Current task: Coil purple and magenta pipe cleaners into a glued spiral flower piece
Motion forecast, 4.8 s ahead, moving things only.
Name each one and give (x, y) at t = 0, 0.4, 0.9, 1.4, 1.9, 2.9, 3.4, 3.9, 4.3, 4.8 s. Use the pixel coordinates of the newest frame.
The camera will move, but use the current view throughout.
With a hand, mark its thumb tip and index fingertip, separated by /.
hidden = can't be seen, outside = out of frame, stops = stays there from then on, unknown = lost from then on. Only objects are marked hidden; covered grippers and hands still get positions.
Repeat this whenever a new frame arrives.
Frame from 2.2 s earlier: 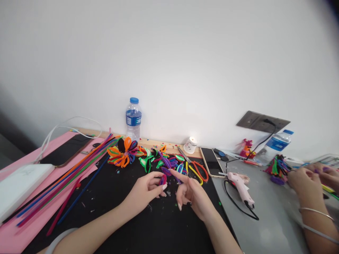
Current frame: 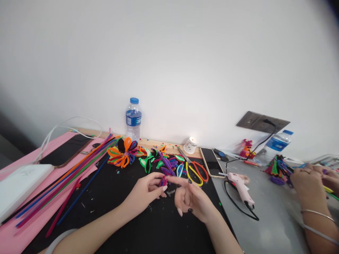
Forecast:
right hand: (188, 180)/(167, 182) (182, 184)/(169, 207) (184, 176)/(177, 180) (176, 186)/(184, 188) (184, 175)/(189, 190) (180, 186)/(186, 179) (180, 180)/(186, 190) (181, 185)/(187, 185) (179, 188)/(184, 179) (181, 177)/(179, 173)

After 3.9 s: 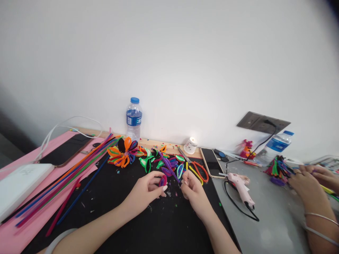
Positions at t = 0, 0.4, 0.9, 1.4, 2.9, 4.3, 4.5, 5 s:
purple and magenta pipe cleaner spiral: (163, 181) (163, 181) (163, 181) (163, 181) (166, 184) (155, 168) (153, 166) (159, 173)
left hand: (166, 185)/(166, 179) (167, 186)/(165, 179) (166, 186)/(165, 179) (166, 186)/(166, 179) (169, 190)/(169, 180) (157, 170)/(156, 166) (156, 168)/(154, 165) (162, 177)/(161, 171)
right hand: (181, 185)/(187, 185) (179, 188)/(184, 180) (181, 177)/(179, 174) (183, 184)/(180, 171) (176, 191)/(173, 177) (175, 184)/(175, 192) (177, 180)/(178, 194) (178, 178)/(182, 188)

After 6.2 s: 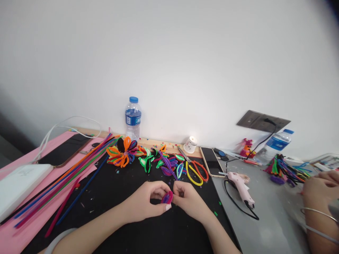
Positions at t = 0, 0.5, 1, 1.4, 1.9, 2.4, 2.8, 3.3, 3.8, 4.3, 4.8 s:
purple and magenta pipe cleaner spiral: (167, 198) (168, 194) (161, 181) (159, 181) (160, 184) (161, 186) (160, 184) (160, 185) (162, 189) (160, 183) (159, 181)
left hand: (169, 208)/(173, 198) (170, 203)/(170, 195) (165, 185)/(165, 180) (162, 180)/(165, 178) (163, 182)/(167, 182) (164, 186)/(168, 185) (162, 183)/(167, 183) (163, 184)/(168, 183) (166, 190)/(168, 189) (164, 184)/(166, 183) (160, 179)/(164, 179)
right hand: (171, 196)/(180, 198) (172, 194)/(180, 198) (175, 193)/(183, 194) (172, 189)/(174, 186) (171, 203)/(176, 197) (170, 204)/(178, 197) (171, 203)/(178, 196) (170, 206)/(176, 197) (169, 209)/(173, 200) (173, 198)/(180, 195) (170, 192)/(172, 194)

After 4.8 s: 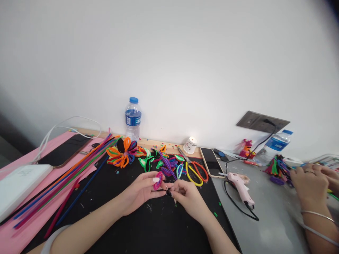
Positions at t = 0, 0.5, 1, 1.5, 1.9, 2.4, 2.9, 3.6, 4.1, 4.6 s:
purple and magenta pipe cleaner spiral: (158, 181) (158, 172) (162, 181) (163, 188) (164, 194) (164, 191) (159, 181) (158, 174) (160, 182) (161, 181)
left hand: (160, 179)/(164, 179) (160, 174)/(160, 170) (166, 188)/(165, 177) (165, 196)/(168, 181) (165, 202)/(170, 189) (165, 199)/(170, 188) (163, 186)/(164, 178) (162, 176)/(161, 173) (164, 180)/(164, 174) (165, 184)/(165, 174)
right hand: (170, 193)/(172, 194) (181, 177)/(183, 182) (178, 183)/(184, 192) (179, 185)/(175, 178) (170, 191)/(169, 196) (182, 177)/(185, 185) (177, 187)/(185, 194) (177, 184)/(177, 183) (188, 181)/(187, 177) (238, 185)/(248, 187)

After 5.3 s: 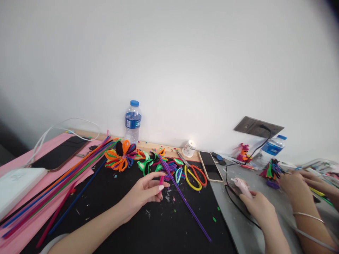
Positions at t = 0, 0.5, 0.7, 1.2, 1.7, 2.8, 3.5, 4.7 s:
pink hot glue gun: (242, 188) (261, 184) (271, 178) (210, 175) (187, 183) stops
left hand: (164, 186)/(165, 176) (165, 193)/(167, 179) (165, 190)/(167, 179) (161, 178)/(167, 182) (162, 184)/(163, 182) (161, 183)/(161, 182) (160, 182)/(160, 180) (159, 177)/(156, 178)
right hand: (241, 194)/(247, 194) (255, 190)/(261, 190) (260, 187)/(264, 192) (207, 182)/(210, 190) (185, 191)/(183, 187) (186, 188)/(185, 192) (187, 189)/(182, 187) (187, 189)/(185, 190)

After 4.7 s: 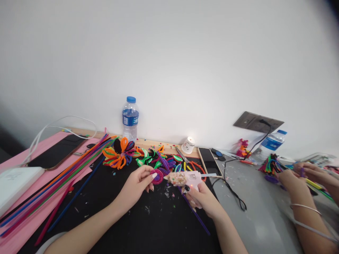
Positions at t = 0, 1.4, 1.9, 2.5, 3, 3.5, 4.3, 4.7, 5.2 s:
purple and magenta pipe cleaner spiral: (157, 176) (157, 176) (159, 180) (157, 176) (157, 176) (158, 175) (159, 178) (160, 180) (161, 182)
left hand: (157, 174)/(155, 175) (156, 174)/(156, 175) (159, 176)/(158, 178) (157, 174)/(157, 175) (158, 174)/(156, 174) (158, 175)/(156, 174) (159, 177)/(158, 177) (159, 178)/(159, 178) (160, 180)/(160, 180)

